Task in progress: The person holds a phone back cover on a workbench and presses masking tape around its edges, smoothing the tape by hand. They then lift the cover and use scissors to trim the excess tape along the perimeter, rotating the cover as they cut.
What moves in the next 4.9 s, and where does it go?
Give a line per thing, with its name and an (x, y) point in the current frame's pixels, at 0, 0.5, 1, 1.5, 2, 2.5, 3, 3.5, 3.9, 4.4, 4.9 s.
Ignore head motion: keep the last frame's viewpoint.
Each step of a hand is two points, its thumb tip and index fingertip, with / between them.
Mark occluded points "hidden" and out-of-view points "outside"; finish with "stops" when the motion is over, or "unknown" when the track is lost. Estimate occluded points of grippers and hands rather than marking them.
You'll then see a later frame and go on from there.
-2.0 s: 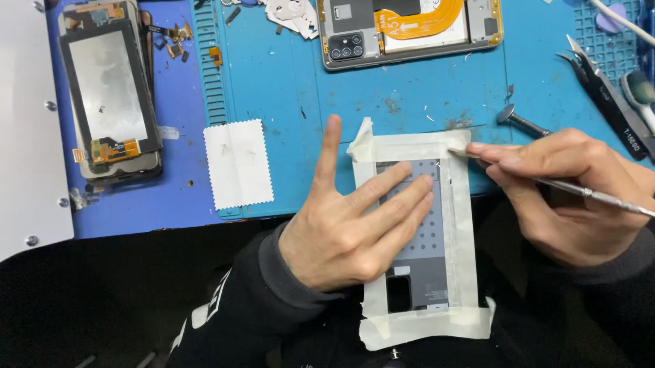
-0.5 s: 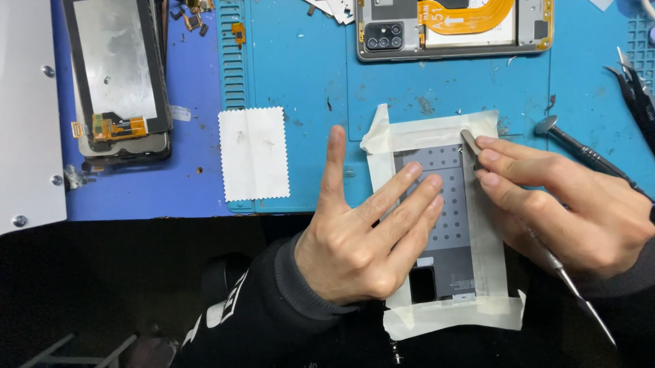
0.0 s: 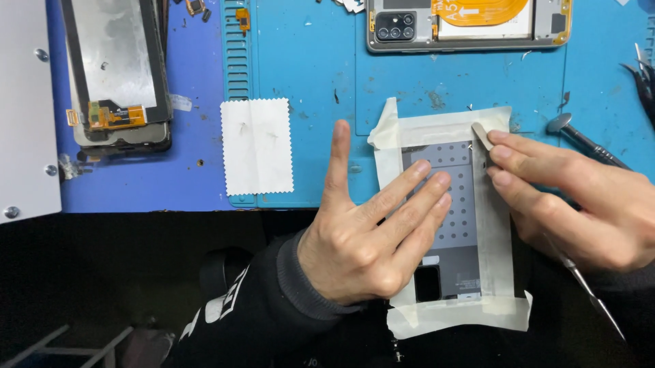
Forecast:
gray phone back cover edged with masking tape: (443, 223) (443, 222) (442, 224) (443, 225) (428, 237) (427, 234) (426, 235) (420, 235) (414, 235) (419, 234) (423, 234)
thin metal spatula tool: (550, 237) (564, 223) (568, 213) (573, 230) (585, 202) (586, 196) (585, 192) (548, 192) (512, 192) (520, 190) (574, 196)
left hand: (424, 214)/(438, 205) (426, 215)/(436, 208) (423, 217)/(437, 211) (422, 215)/(436, 211) (418, 222)/(427, 225) (420, 220)/(427, 221) (418, 221)/(425, 222) (414, 225)/(420, 218) (408, 222)/(414, 219) (409, 225)/(419, 217) (412, 224)/(423, 215)
right hand: (524, 178)/(507, 167) (521, 176)/(511, 165) (518, 194)/(501, 178) (519, 216)/(497, 198) (528, 192)/(521, 188) (527, 192)/(531, 185) (531, 185)/(522, 174) (491, 178)/(495, 172) (477, 183)/(469, 171) (488, 183)/(476, 164) (527, 190)/(526, 177)

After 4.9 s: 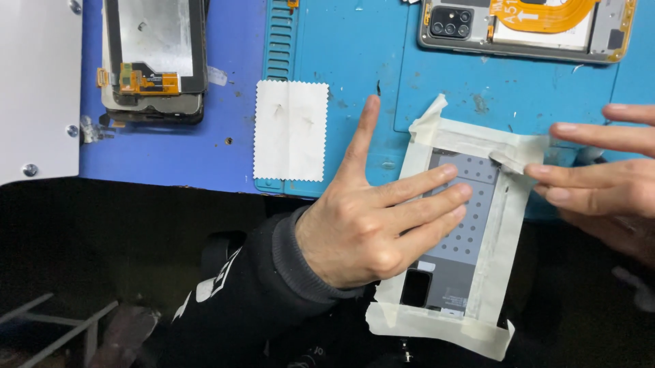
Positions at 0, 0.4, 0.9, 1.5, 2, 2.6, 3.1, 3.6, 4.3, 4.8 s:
thin metal spatula tool: (604, 210) (583, 207) (580, 215) (613, 214) (609, 217) (556, 210) (544, 206) (542, 199) (540, 207) (537, 208)
right hand: (553, 200)/(556, 186) (531, 194)/(534, 182) (537, 215)/(532, 199) (558, 212)/(557, 199) (557, 215)/(557, 201) (516, 204)/(511, 188) (507, 204)/(500, 188) (500, 192)/(490, 177) (494, 205)/(491, 191) (486, 195)/(482, 183)

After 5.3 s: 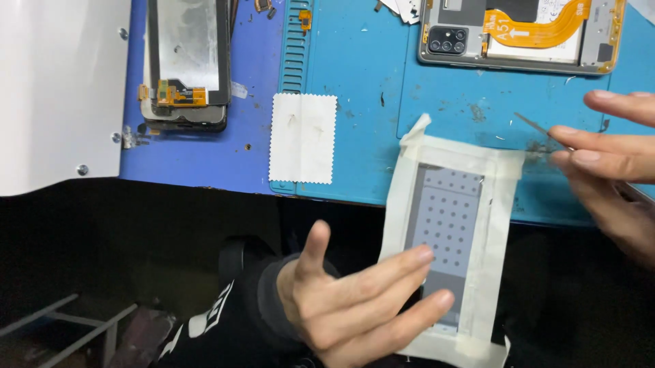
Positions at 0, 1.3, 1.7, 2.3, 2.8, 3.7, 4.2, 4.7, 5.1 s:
gray phone back cover edged with masking tape: (444, 248) (535, 174) (493, 168) (456, 169) (456, 167) (435, 172) (436, 172) (435, 170) (434, 166)
thin metal spatula tool: (604, 172) outside outside outside (634, 220) (625, 222) (627, 225) (622, 219) (596, 210)
dark precision screwdriver with round cap: hidden (629, 188) outside outside stops
left hand: (410, 302)/(438, 282) (396, 192)/(440, 149) (482, 222)/(513, 201) (449, 220)/(469, 207) (483, 259)/(523, 193) (514, 219)/(501, 209) (518, 222)/(506, 210) (510, 230)/(514, 194) (510, 233)/(515, 192)
right hand: (571, 167)/(589, 149) (632, 214)/outside (654, 189)/outside (615, 211)/(648, 200) (601, 227)/(586, 192) (595, 233)/(565, 196) (592, 224)/(566, 196) (588, 217)/(563, 191) (581, 218)/(550, 186)

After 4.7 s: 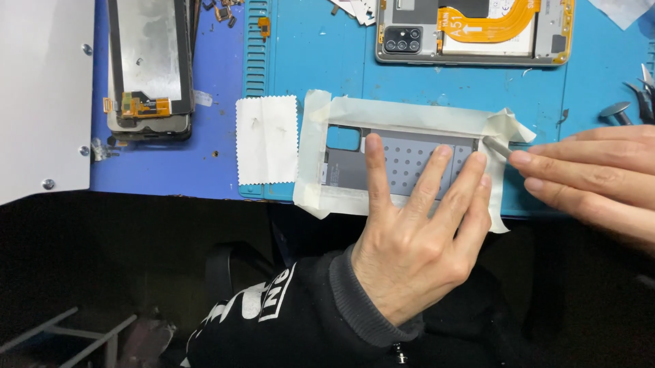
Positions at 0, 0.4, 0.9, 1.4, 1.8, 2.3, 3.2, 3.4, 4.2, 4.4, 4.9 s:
gray phone back cover edged with masking tape: (401, 164) (401, 160) (410, 162) (404, 164) (404, 163) (405, 165) (415, 164) (415, 165) (425, 172) stops
thin metal spatula tool: (583, 199) (558, 192) (568, 190) (588, 197) (592, 201) (620, 206) (553, 192) (569, 191) (544, 188) (548, 179) (544, 186)
left hand: (475, 217)/(476, 182) (475, 219)/(477, 180) (472, 219)/(481, 179) (472, 237)/(480, 185) (471, 248)/(482, 186) (471, 249)/(482, 186) (470, 231)/(474, 197) (469, 231)/(473, 196) (459, 249)/(463, 213) (457, 249)/(460, 215) (450, 244)/(454, 211)
right hand: (553, 200)/(526, 176) (545, 201)/(513, 171) (546, 199)/(515, 171) (559, 200)/(531, 178) (569, 201)/(542, 177) (569, 209)/(580, 190) (542, 201)/(501, 168) (542, 191)/(508, 169) (531, 193)/(488, 164) (529, 181)/(499, 162) (521, 190)/(487, 168)

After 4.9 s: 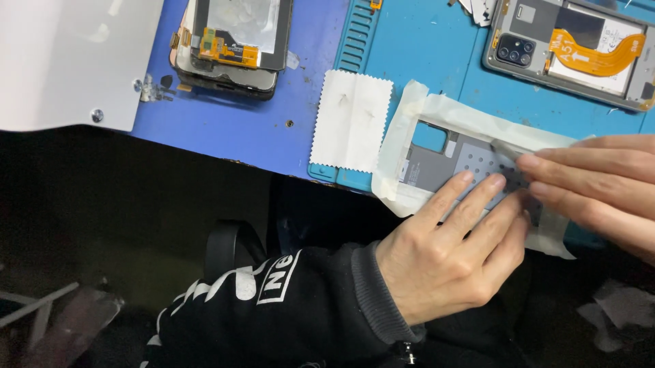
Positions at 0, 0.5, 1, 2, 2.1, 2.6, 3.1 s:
gray phone back cover edged with masking tape: (478, 171) (480, 169) (474, 164) (471, 161) stops
thin metal spatula tool: (588, 206) (588, 203) (566, 189) (536, 178) (545, 179) (526, 174) (521, 172)
left hand: (505, 249)/(514, 216) (507, 249)/(517, 216) (505, 247)/(513, 212) (500, 242)/(509, 205) (502, 241)/(511, 204) (503, 238)/(512, 200) (500, 240)/(509, 199)
right hand: (558, 208)/(534, 181) (556, 205)/(528, 178) (548, 197)/(512, 161) (522, 187)/(485, 150) (519, 181)/(486, 146) (507, 182)/(470, 140) (504, 183)/(470, 142)

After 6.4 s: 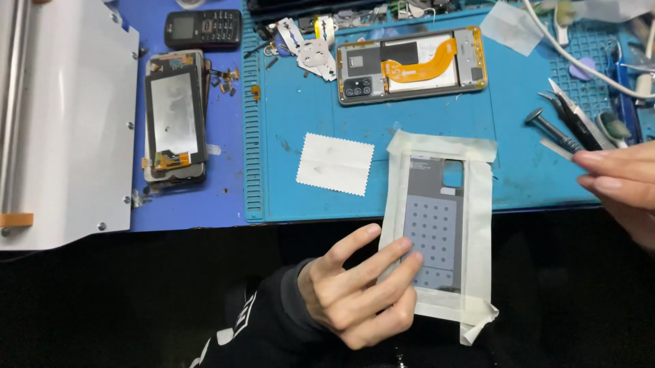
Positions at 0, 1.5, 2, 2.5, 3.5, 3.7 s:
gray phone back cover edged with masking tape: (434, 225) (424, 239) stops
thin metal spatula tool: (614, 181) (525, 192) (524, 190) (523, 190) (503, 185) (505, 187)
left hand: (400, 289)/(398, 291) (420, 254)/(430, 243) stops
right hand: (586, 175)/(610, 159) (481, 181)/(486, 187) (482, 181)/(492, 181) (481, 184)/(487, 181) (461, 184)/(477, 174) (466, 176)/(469, 178)

